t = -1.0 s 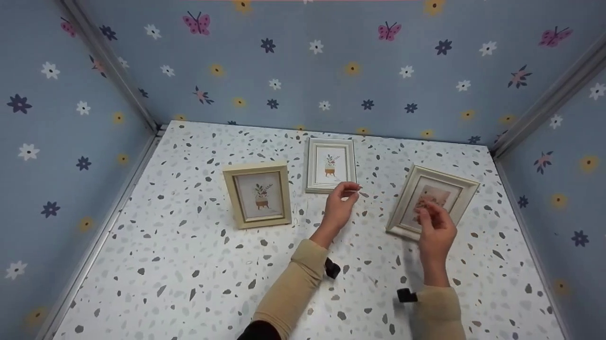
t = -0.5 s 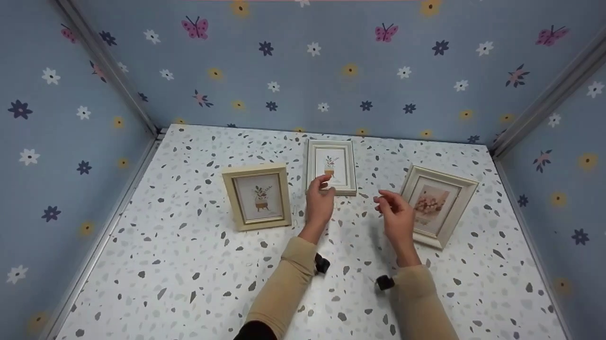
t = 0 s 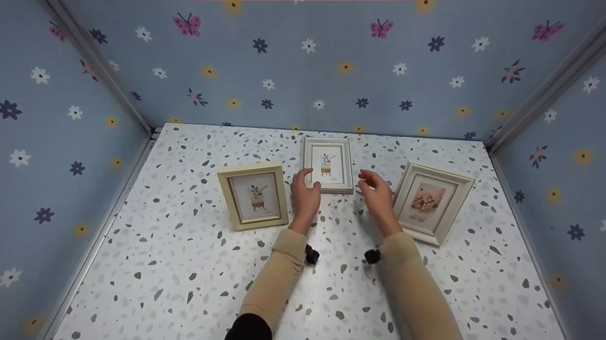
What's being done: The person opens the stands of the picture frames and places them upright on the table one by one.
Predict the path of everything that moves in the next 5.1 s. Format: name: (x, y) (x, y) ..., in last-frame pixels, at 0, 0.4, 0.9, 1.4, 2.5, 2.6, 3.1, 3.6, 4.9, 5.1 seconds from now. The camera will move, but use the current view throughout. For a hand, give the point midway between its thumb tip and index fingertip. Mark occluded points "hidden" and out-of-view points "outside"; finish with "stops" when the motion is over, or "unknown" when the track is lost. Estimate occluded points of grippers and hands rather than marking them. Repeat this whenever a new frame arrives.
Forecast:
white picture frame with potted plant print: (327, 165) (327, 165) (329, 165) (335, 162) (343, 165) (343, 167) (346, 174) (348, 179) (366, 191) (368, 191)
left hand: (308, 171) (302, 171) (297, 173) (300, 174) (311, 173) (311, 173) (311, 173) (313, 179) (312, 192) (307, 192)
right hand: (353, 172) (349, 171) (350, 172) (357, 171) (360, 177) (360, 178) (364, 181) (369, 175) (376, 183) (376, 184)

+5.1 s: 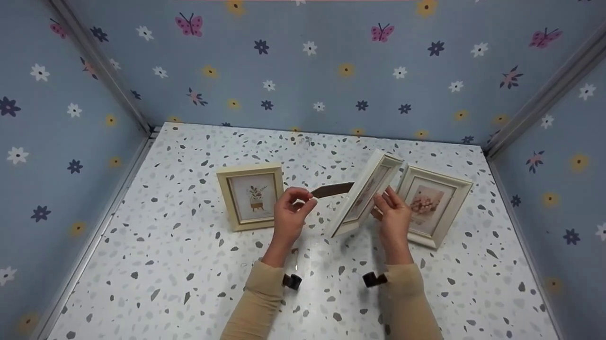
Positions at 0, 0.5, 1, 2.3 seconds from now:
white picture frame with potted plant print: (367, 194) (367, 202) (365, 204) (348, 195)

